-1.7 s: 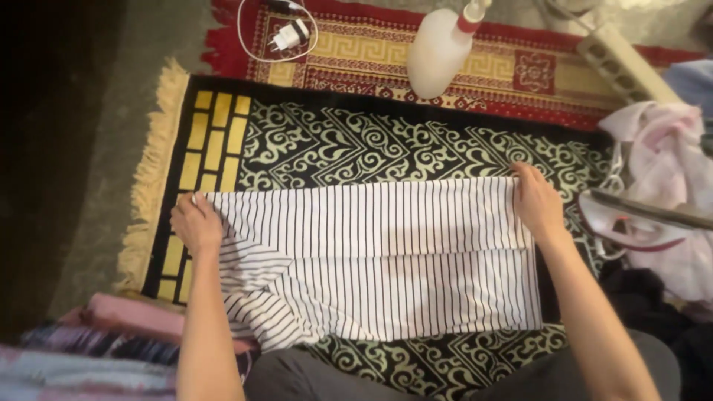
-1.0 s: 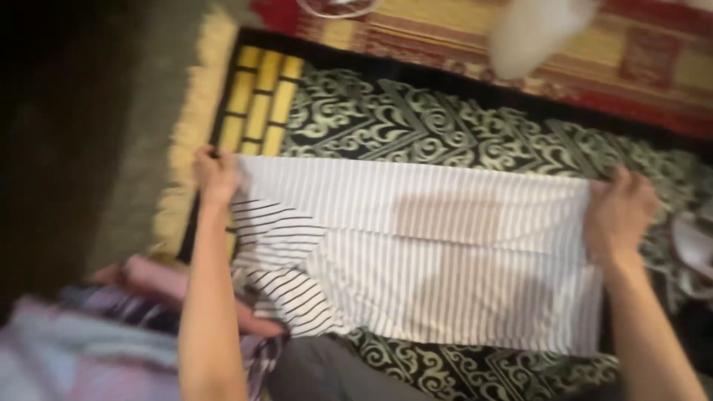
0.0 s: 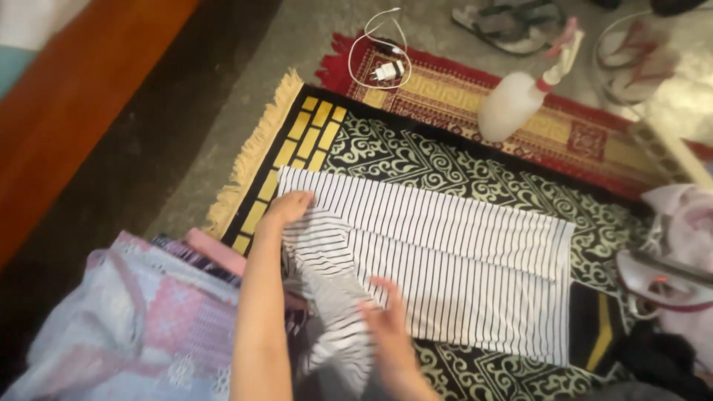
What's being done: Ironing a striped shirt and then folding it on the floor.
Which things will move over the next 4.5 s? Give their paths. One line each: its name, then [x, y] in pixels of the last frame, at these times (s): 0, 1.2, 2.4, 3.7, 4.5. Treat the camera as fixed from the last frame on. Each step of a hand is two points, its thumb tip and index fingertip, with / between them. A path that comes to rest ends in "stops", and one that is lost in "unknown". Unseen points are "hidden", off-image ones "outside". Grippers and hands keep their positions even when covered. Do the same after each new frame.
left hand: [309, 189]/[313, 198] [316, 193]/[316, 187] [356, 218]/[330, 194] [287, 185]/[271, 169] [283, 277]/[271, 275]
right hand: [366, 301]/[368, 292] [519, 265]/[520, 243] [518, 249]/[518, 240] [461, 259]/[468, 226] [547, 361]/[543, 344]

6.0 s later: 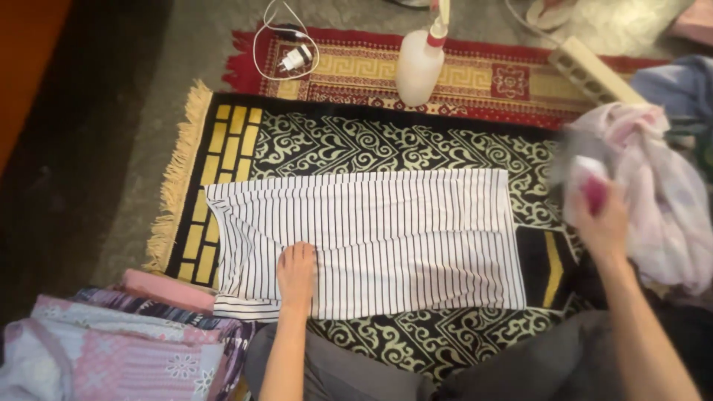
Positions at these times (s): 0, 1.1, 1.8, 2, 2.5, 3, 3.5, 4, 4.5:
white shirt with black stripes: [365, 243] [360, 238] [364, 242] [364, 242] [354, 243] [371, 244] [361, 230] [365, 218] [378, 220]
white and magenta clothes iron: [586, 178] [441, 225] [601, 205] [598, 217] [594, 226] stops
left hand: [307, 260]/[308, 246] [313, 257]/[307, 249] [285, 307]/[276, 295] [296, 328]/[291, 322] [379, 313]/[397, 287] [249, 314]/[217, 318] [200, 267]/[200, 272] [229, 274]/[214, 276] [230, 275]/[218, 274]
right hand: [572, 193]/[588, 187] [431, 240]/[434, 219] [592, 218]/[615, 202] [576, 235]/[610, 212] [511, 304]/[523, 304] [513, 293]/[517, 295] [531, 239]/[530, 247] [515, 242]/[534, 238] [313, 298]/[316, 284]

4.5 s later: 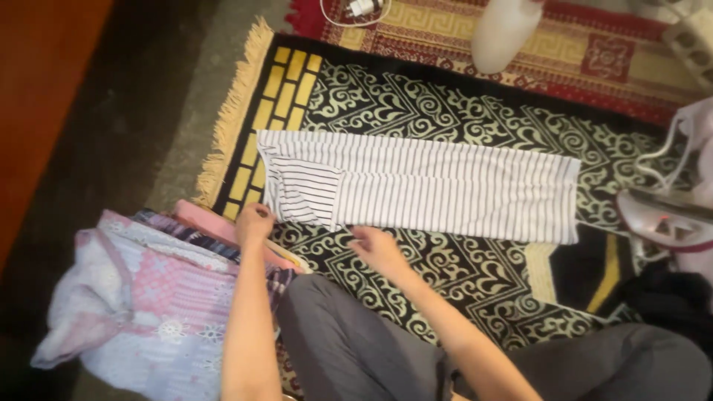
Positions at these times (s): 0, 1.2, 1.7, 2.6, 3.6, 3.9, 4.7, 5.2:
white shirt with black stripes: [421, 187] [416, 181] [413, 181] [395, 178] [422, 191] [426, 189] [413, 191] [419, 196]
left hand: [273, 214]/[263, 212] [258, 202]/[251, 200] [289, 208]/[309, 202] [263, 185]/[260, 193] [292, 205]/[256, 215] [290, 210]/[257, 221] [366, 195]/[363, 182] [422, 170]/[424, 165]
right hand: [353, 245]/[357, 233] [337, 157]/[345, 141] [336, 154]/[345, 145] [379, 109]/[380, 93] [418, 170]/[417, 163] [363, 166]/[372, 164] [552, 199]/[568, 202] [555, 196]/[567, 198]

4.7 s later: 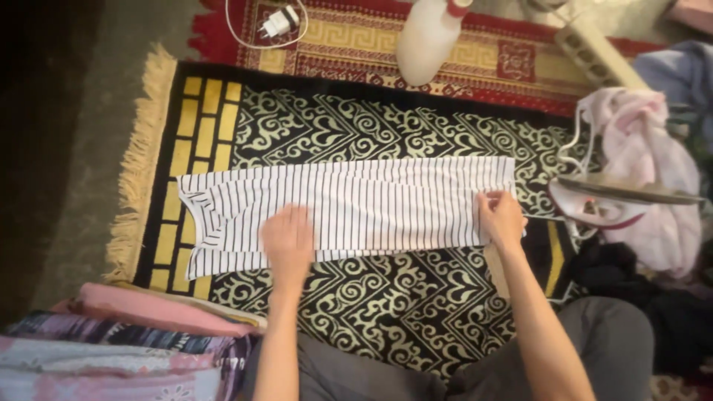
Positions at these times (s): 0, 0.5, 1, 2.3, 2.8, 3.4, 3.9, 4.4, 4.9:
white shirt with black stripes: [351, 209] [357, 214] [360, 213] [367, 218] [353, 221] [355, 221] [354, 223] [370, 222] [359, 228]
left hand: [304, 224]/[298, 210] [357, 187]/[357, 181] [347, 184]/[348, 171] [205, 271]/[187, 261] [194, 271]/[183, 274] [185, 275]/[194, 281] [162, 280]/[166, 288] [172, 295]/[156, 283] [276, 215]/[273, 201]
right hand: [479, 194]/[492, 195] [480, 192]/[490, 192] [480, 201]/[497, 201] [509, 247]/[519, 238] [505, 249]/[518, 244] [506, 245]/[517, 252] [523, 242]/[521, 244] [522, 251]/[529, 249] [507, 206]/[499, 191]

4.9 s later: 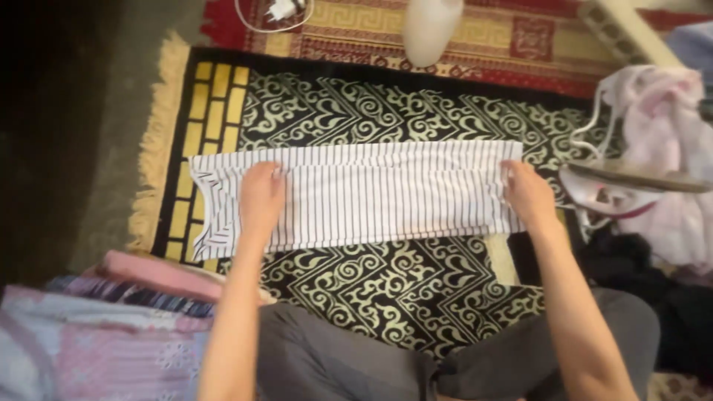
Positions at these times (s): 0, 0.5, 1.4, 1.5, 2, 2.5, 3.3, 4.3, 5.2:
white shirt with black stripes: [359, 196] [355, 187] [364, 191] [368, 190] [367, 183] [372, 181] [363, 183] [360, 181] [366, 189]
left hand: [279, 180]/[277, 167] [326, 168]/[326, 158] [294, 170]/[294, 161] [294, 170]/[292, 160] [235, 159]/[240, 151] [294, 153]/[292, 148] [275, 179]/[271, 176] [277, 204]/[268, 180] [376, 193]/[345, 168]
right hand: [510, 179]/[504, 163] [500, 171]/[506, 168] [431, 156]/[433, 149] [433, 156]/[435, 150] [442, 161]/[443, 147] [446, 171]/[446, 156] [473, 190]/[479, 175] [473, 194]/[483, 173] [470, 171]/[486, 162]

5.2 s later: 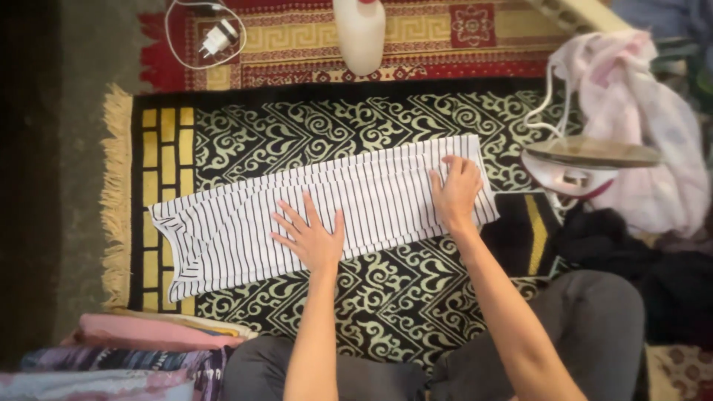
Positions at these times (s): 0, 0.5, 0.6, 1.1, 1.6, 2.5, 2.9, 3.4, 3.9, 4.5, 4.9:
white shirt with black stripes: [329, 212] [323, 227] [328, 223] [328, 220] [339, 218] [357, 217] [346, 214] [355, 220] [310, 261] outside outside
left hand: [341, 214]/[304, 194] [474, 204]/[441, 195] [499, 202]/[447, 194] [457, 194]/[447, 187] [453, 176]/[450, 180] [287, 229]/[292, 220] [341, 218]/[324, 190] [345, 210]/[319, 186] [308, 237]/[296, 230] outside outside
right hand: [434, 174]/[448, 162] [458, 210]/[480, 200] [462, 212]/[481, 202] [430, 270]/[444, 251] [380, 190]/[387, 171] [366, 278]/[377, 266] [392, 208]/[399, 181] [410, 197]/[432, 171] [336, 354]/[315, 345] outside outside

